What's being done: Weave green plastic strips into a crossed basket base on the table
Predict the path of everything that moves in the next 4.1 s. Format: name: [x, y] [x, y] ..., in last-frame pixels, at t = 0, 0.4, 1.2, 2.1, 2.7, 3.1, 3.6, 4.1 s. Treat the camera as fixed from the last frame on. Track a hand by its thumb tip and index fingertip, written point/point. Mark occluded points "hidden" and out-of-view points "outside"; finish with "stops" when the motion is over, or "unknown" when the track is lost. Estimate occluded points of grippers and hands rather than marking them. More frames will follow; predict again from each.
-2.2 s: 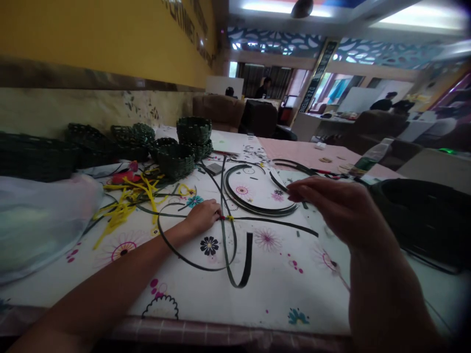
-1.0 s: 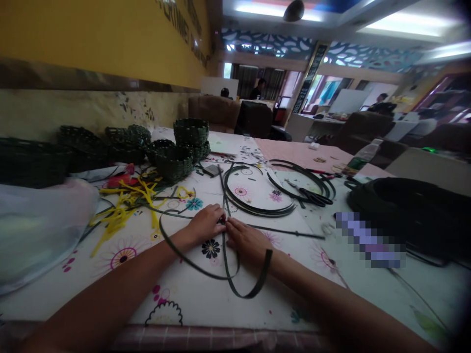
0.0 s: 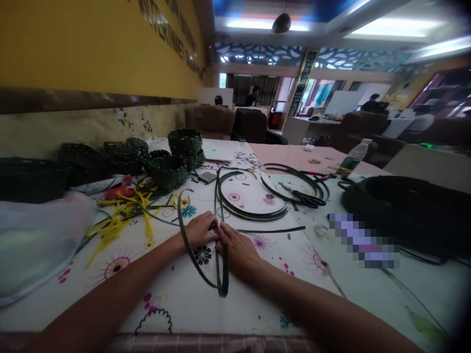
left hand: [218, 234]/[216, 229] [217, 236]/[217, 229] [212, 244]/[215, 236] [177, 219]/[175, 219] [141, 196]/[144, 192] [195, 202]/[200, 201] [223, 202]/[225, 203] [226, 197]/[226, 200]

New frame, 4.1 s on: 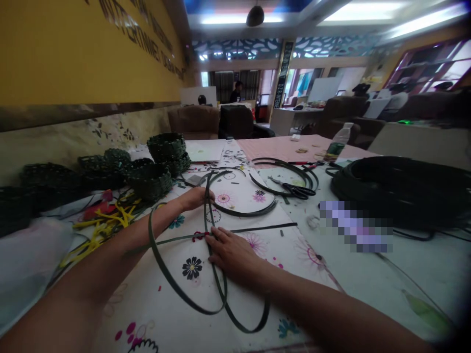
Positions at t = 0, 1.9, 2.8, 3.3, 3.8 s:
long green plastic strip: [213, 201] [63, 287] [189, 311] [196, 281] [190, 277]
left hand: [213, 201]/[213, 203] [86, 349]/[78, 323] [203, 288]/[188, 295] [208, 272]/[198, 284] [202, 274]/[193, 282]

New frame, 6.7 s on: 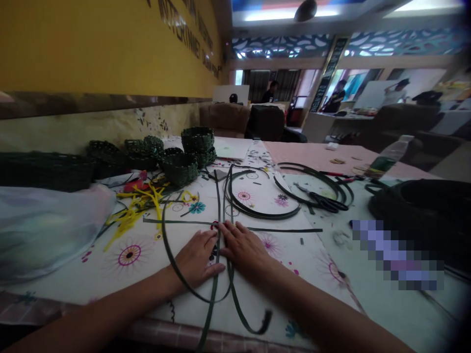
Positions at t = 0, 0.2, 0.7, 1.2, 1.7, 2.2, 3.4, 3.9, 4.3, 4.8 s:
long green plastic strip: [217, 260] [217, 259] [215, 256] [214, 253] [212, 250] [211, 252] [208, 258] stops
yellow twist tie: hidden hidden hidden hidden hidden hidden [163, 203] [175, 196] [213, 214] [219, 215]
left hand: [222, 267]/[223, 240] [222, 266]/[222, 237] [222, 258]/[221, 234] [222, 260]/[219, 235] [217, 260]/[219, 235] [217, 259]/[217, 235] [215, 262]/[214, 235] [216, 263]/[215, 235] [216, 261]/[217, 235] [215, 259]/[215, 234]
right hand: [220, 250]/[217, 229] [219, 250]/[221, 226] [219, 249]/[221, 227] [218, 249]/[220, 227] [218, 249]/[219, 228] [219, 249]/[220, 227] [171, 209]/[167, 208] [181, 197]/[181, 202] [217, 219]/[218, 220] [219, 220]/[222, 220]

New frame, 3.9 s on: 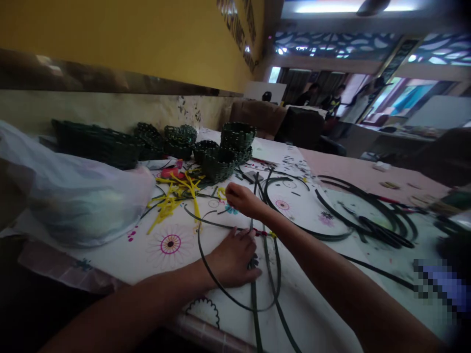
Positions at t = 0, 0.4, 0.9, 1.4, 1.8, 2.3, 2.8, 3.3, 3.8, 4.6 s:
tied cross of green plastic strips: [265, 233] [266, 233] [270, 236] [267, 238] [265, 237] [266, 236] [275, 230] [273, 226] [274, 228] [279, 230]
long green plastic strip: [253, 270] [253, 268] [254, 268] [254, 268] [256, 269] [260, 267] [242, 260] [245, 257] [247, 261] [251, 264]
yellow twist tie: [222, 192] [260, 219] [266, 222] [260, 228] [258, 226] [261, 223] [274, 224] [269, 222] [269, 225] [273, 224]
left hand: [262, 274]/[259, 242] [262, 272]/[261, 243] [259, 269]/[258, 241] [260, 273]/[259, 243] [260, 271]/[257, 237] [259, 237]/[259, 235] [264, 226]/[258, 216] [262, 224]/[256, 213] [264, 225]/[261, 214] [267, 227]/[266, 219]
right hand: [228, 195]/[227, 200] [263, 225]/[266, 228] [266, 227]/[269, 228] [264, 231]/[259, 233] [263, 232]/[257, 235] [268, 226]/[259, 224] [279, 221]/[273, 217] [275, 220]/[269, 219] [272, 222]/[267, 228] [279, 231]/[270, 228]

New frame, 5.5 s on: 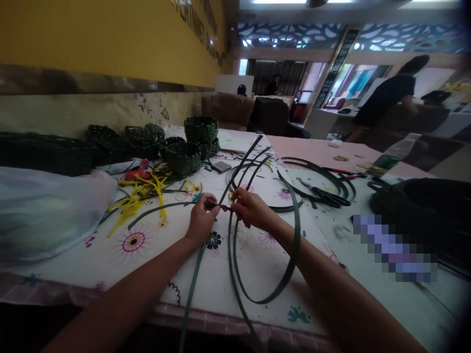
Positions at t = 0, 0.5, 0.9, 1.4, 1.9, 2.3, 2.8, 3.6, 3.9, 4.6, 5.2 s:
tied cross of green plastic strips: [230, 210] [230, 208] [231, 208] [231, 210] [229, 212] [228, 216] [229, 215] [227, 218] [225, 220] [229, 217] [226, 216]
long green plastic strip: [204, 245] [206, 245] [212, 245] [209, 246] [207, 248] [211, 250] [213, 249] [212, 251] [227, 250] [234, 249] [237, 248]
yellow twist tie: [231, 197] [222, 202] [223, 206] hidden hidden hidden hidden hidden [217, 215] [224, 213] [219, 211]
left hand: [220, 207]/[216, 202] [222, 208]/[219, 201] [223, 209]/[224, 195] [223, 211]/[226, 198] [221, 214]/[225, 208] [217, 216]/[222, 210] [220, 218]/[225, 215] [218, 208]/[219, 214] [216, 206]/[216, 212] [223, 208]/[221, 211] [216, 203]/[212, 205]
right hand: [233, 206]/[230, 201] [229, 208]/[220, 208] [228, 209]/[222, 210] [234, 215]/[228, 210] [225, 214]/[224, 220] [223, 219]/[220, 222] [225, 215]/[226, 222] [219, 220]/[217, 219] [221, 222]/[222, 227] [232, 209]/[232, 214] [228, 214]/[228, 221]

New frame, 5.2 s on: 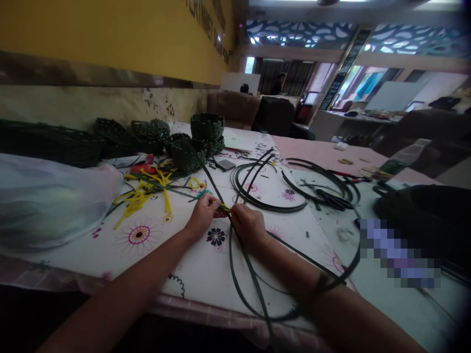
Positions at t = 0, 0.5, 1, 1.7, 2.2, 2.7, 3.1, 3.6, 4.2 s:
long green plastic strip: [241, 245] [229, 244] [243, 248] [241, 246] [231, 245] [231, 245] [228, 245] [230, 247] [241, 247]
yellow twist tie: [224, 208] [227, 209] [232, 216] [232, 212] [230, 209] [227, 206] [227, 209] [228, 213] [226, 208]
left hand: [221, 200]/[217, 202] [226, 202]/[221, 205] [232, 218]/[230, 221] [232, 213]/[232, 218] [230, 210]/[231, 208] [230, 209]/[230, 203] [229, 209]/[233, 206] [229, 209]/[230, 209] [225, 204]/[225, 204]
right hand: [233, 212]/[233, 218] [233, 210]/[234, 217] [235, 210]/[237, 215] [233, 208]/[234, 212] [225, 222]/[226, 218] [232, 219]/[230, 221] [231, 218]/[230, 223] [234, 217]/[234, 221] [235, 216]/[233, 220]

